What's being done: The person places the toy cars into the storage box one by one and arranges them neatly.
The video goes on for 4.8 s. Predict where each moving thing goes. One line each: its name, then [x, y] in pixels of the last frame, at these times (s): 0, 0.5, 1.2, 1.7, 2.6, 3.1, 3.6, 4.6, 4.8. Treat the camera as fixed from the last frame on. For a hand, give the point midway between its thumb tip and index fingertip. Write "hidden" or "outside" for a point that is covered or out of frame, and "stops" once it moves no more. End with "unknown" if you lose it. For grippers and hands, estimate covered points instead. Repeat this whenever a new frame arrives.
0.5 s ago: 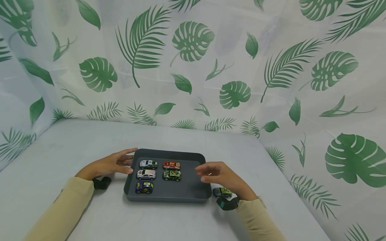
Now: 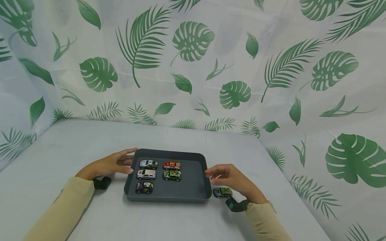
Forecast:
lime green and blue toy car: [222, 192] [222, 192] [222, 192] [222, 192] [223, 185] [220, 182] [210, 182] [195, 179] [192, 180]
right hand: [215, 177] [221, 182] [228, 188] [228, 192] [229, 186] [225, 181] [216, 182] [201, 180] [197, 180]

